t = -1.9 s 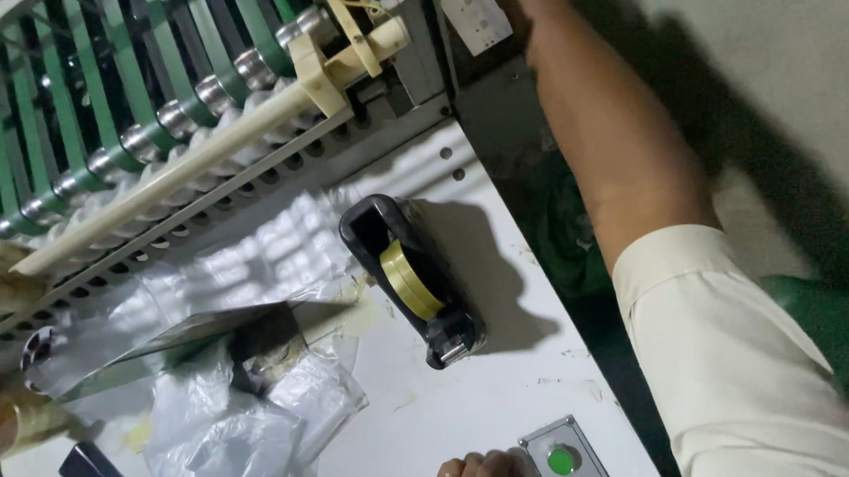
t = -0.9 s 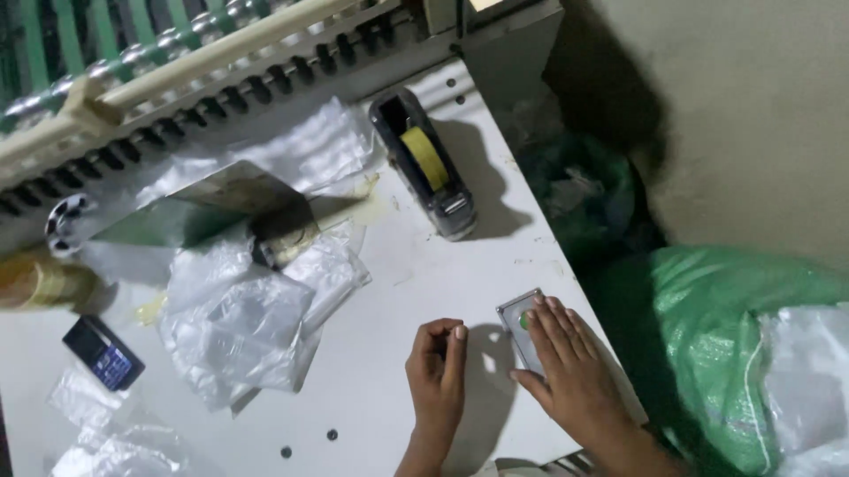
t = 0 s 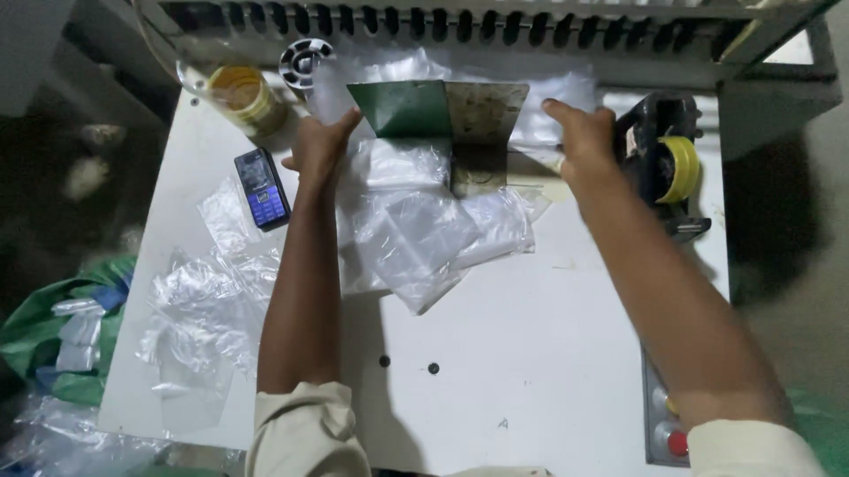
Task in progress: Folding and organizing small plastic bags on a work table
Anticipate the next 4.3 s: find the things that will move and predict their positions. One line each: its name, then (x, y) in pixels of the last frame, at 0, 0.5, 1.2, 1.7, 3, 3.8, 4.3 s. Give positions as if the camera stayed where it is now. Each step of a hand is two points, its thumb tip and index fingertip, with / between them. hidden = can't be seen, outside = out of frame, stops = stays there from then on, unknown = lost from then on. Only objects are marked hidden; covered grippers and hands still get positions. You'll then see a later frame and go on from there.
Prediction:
stack of small clear plastic bags: (550, 113) (630, 210) (561, 476) (538, 450) (524, 404) (567, 404) (626, 384)
stack of small clear plastic bags: (358, 86) (356, 176) (465, 331) stops
left hand: (358, 107)/(329, 122) (360, 225)/(344, 197) outside/(512, 439) outside/(461, 441) (451, 378)/(462, 397) (587, 407)/(583, 398) (608, 406)/(611, 377)
right hand: (538, 99)/(579, 103) (626, 224)/(659, 208) outside (560, 470)/(556, 459) (529, 419)/(529, 399) (579, 441)/(560, 412) (633, 401)/(632, 377)

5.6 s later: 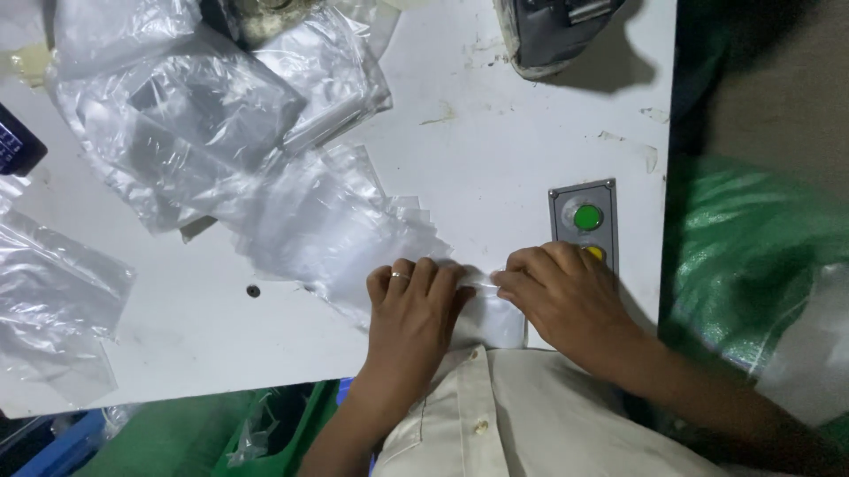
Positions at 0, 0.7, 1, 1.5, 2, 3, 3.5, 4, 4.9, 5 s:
stack of small clear plastic bags: (484, 307) (493, 314) (481, 319) (449, 239) (473, 230) (738, 44) hidden hidden hidden hidden
stack of small clear plastic bags: (332, 232) (332, 232) (332, 232) (332, 232) (332, 232) (332, 232) (341, 237) (410, 358) (441, 412) (441, 407)
left hand: (466, 287)/(456, 278) (466, 301)/(464, 298) (464, 330)/(456, 332) (458, 266)/(441, 264) (471, 261)/(461, 259) (354, 296)/(356, 298) (323, 250)/(259, 250) (363, 373)/(356, 360) (370, 438)/(406, 436) (378, 440)/(395, 434)
right hand: (499, 290)/(498, 274) (497, 298)/(488, 282) (602, 93)/(613, 77) (584, 45)/(611, 73) (493, 250)/(508, 265) (728, 99)/(735, 85) (450, 298)/(433, 291) (549, 206)/(564, 186) (476, 367)/(467, 378) (518, 401)/(457, 344)

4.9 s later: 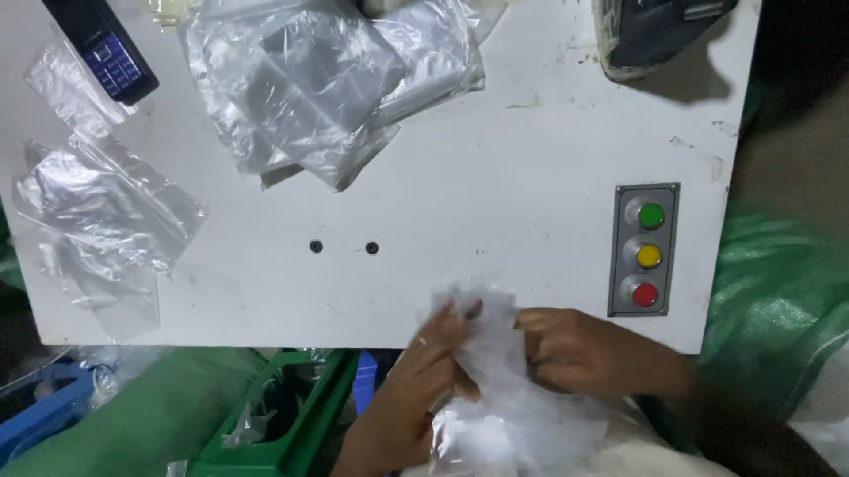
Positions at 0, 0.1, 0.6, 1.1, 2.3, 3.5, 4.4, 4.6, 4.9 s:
stack of small clear plastic bags: (497, 384) (501, 376) (495, 327) (463, 283) (480, 254) (486, 248) (500, 279) (478, 265) (483, 270)
left hand: (428, 400)/(467, 400) (434, 404)/(457, 397) (459, 338)/(428, 384) (439, 311)/(446, 287) (421, 257)/(428, 268) (531, 284)/(523, 258) (482, 283)/(481, 253) (467, 265)/(459, 254) (475, 276)/(475, 263)
right hand: (536, 345)/(526, 355) (597, 364)/(520, 320) (518, 391)/(502, 301) (470, 322)/(478, 260) (482, 257)/(482, 245) (528, 273)/(522, 264) (499, 296)/(510, 229) (489, 306)/(488, 260) (498, 300)/(503, 238)

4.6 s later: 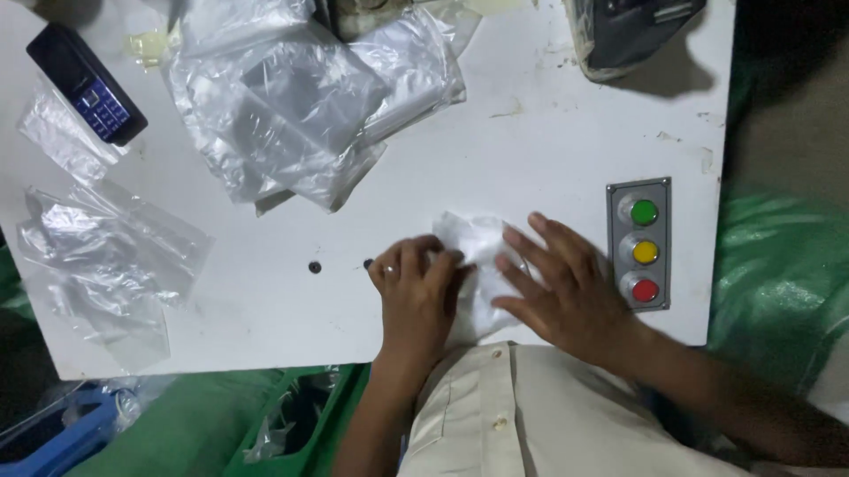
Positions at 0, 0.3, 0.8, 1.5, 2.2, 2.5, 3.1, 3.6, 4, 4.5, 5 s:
stack of small clear plastic bags: (478, 272) (483, 276) (480, 305) (435, 259) (474, 228) (534, 271) (528, 282) (760, 167) (820, 59) hidden hidden
clear packet of plastic bags: (302, 117) (302, 117) (302, 117) (302, 117) (302, 117) (302, 117) (302, 117) (312, 147) (369, 197) (453, 248) (471, 302)
left hand: (468, 271)/(458, 261) (476, 283)/(475, 269) (458, 294)/(448, 284) (441, 300)/(433, 305) (509, 269)/(505, 276) (504, 257)/(492, 250) (425, 225)/(406, 224) (294, 140)/(258, 123) (353, 186)/(341, 180) (437, 242)/(440, 231) (460, 294)/(446, 280)
right hand: (492, 311)/(486, 268) (501, 305)/(501, 244) (492, 288)/(496, 276) outside (538, 233)/(555, 249) (523, 255)/(535, 222) (526, 288)/(532, 258) (759, 190)/(816, 168) (799, 94)/(827, 63) (476, 306)/(465, 273) (486, 283)/(473, 258)

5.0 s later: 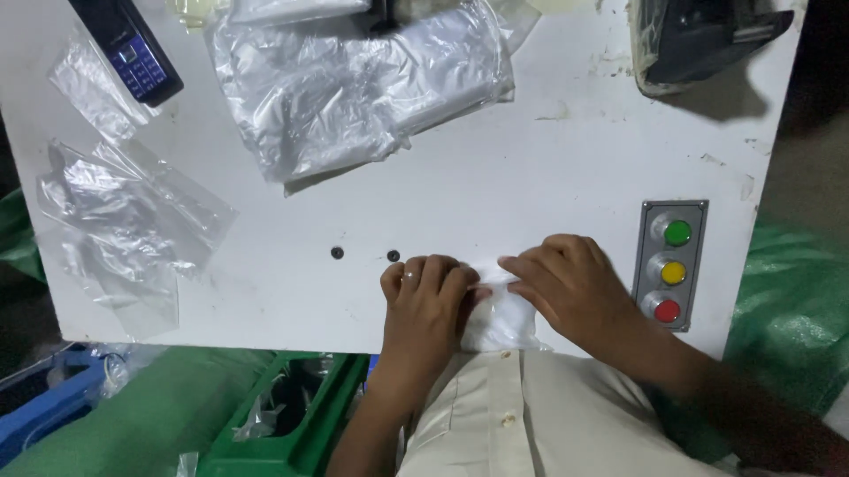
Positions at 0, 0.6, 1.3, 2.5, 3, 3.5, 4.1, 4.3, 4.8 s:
clear packet of plastic bags: (497, 305) (465, 304) (519, 238) (662, 163) stops
stack of small clear plastic bags: hidden hidden hidden hidden outside (601, 81) (606, 242) (577, 238) (532, 328)
stack of small clear plastic bags: hidden hidden hidden hidden outside (296, 131) (395, 217) stops
left hand: (487, 296)/(473, 280) (469, 293)/(463, 304) (564, 273)/(561, 279) (338, 133)/(349, 128) outside (296, 151)/(237, 111) (556, 237)/(578, 217) (579, 283)/(553, 292) (520, 397)/(512, 373)
right hand: (513, 287)/(503, 260) (680, 123)/(696, 114) (603, 220)/(615, 247) (610, 157)/(633, 81) outside (582, 114)/(630, 80) (618, 273)/(613, 219) (676, 336)/(634, 204) (562, 388)/(557, 293)

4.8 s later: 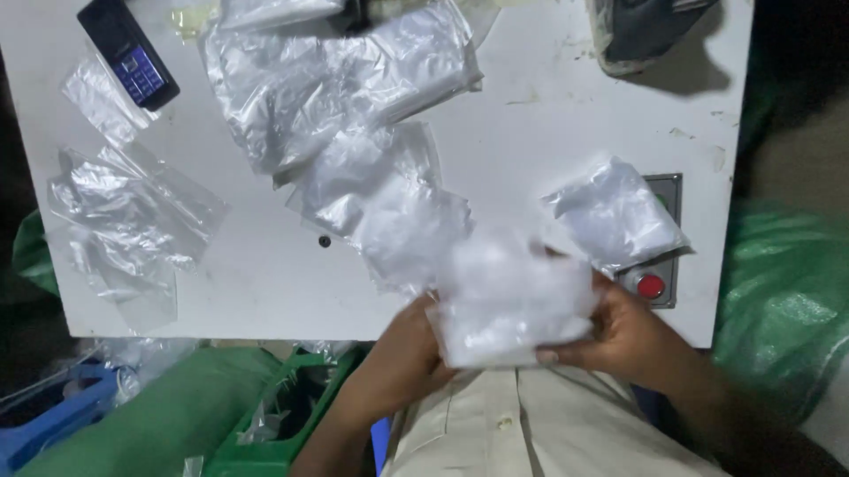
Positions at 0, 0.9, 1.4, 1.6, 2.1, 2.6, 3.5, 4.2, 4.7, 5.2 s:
stack of small clear plastic bags: (511, 302) (544, 261) (576, 161) (555, 179) (489, 231) (477, 245) (539, 212) (551, 244) (510, 239) (508, 275)
single transparent plastic bag: (166, 212) (166, 212) (153, 206) (185, 221) (433, 254) (477, 245) (539, 211) (551, 242) (510, 238) (507, 274)
left hand: (497, 364)/(493, 346) (416, 284)/(417, 274) (151, 213)/(170, 223) (166, 223)/(175, 232) (411, 242)/(422, 259) (499, 261)/(490, 248) (542, 238)/(538, 208) (522, 238)/(521, 236) (504, 241)/(496, 239) (487, 255)/(479, 253)
right hand: (543, 360)/(537, 270) (531, 290)/(536, 259) (561, 195)/(578, 151) (552, 210)/(566, 159) (497, 250)/(502, 235) (500, 271)/(498, 233) (568, 224)/(568, 203) (543, 284)/(576, 214) (528, 296)/(538, 241) (524, 277)/(518, 248)

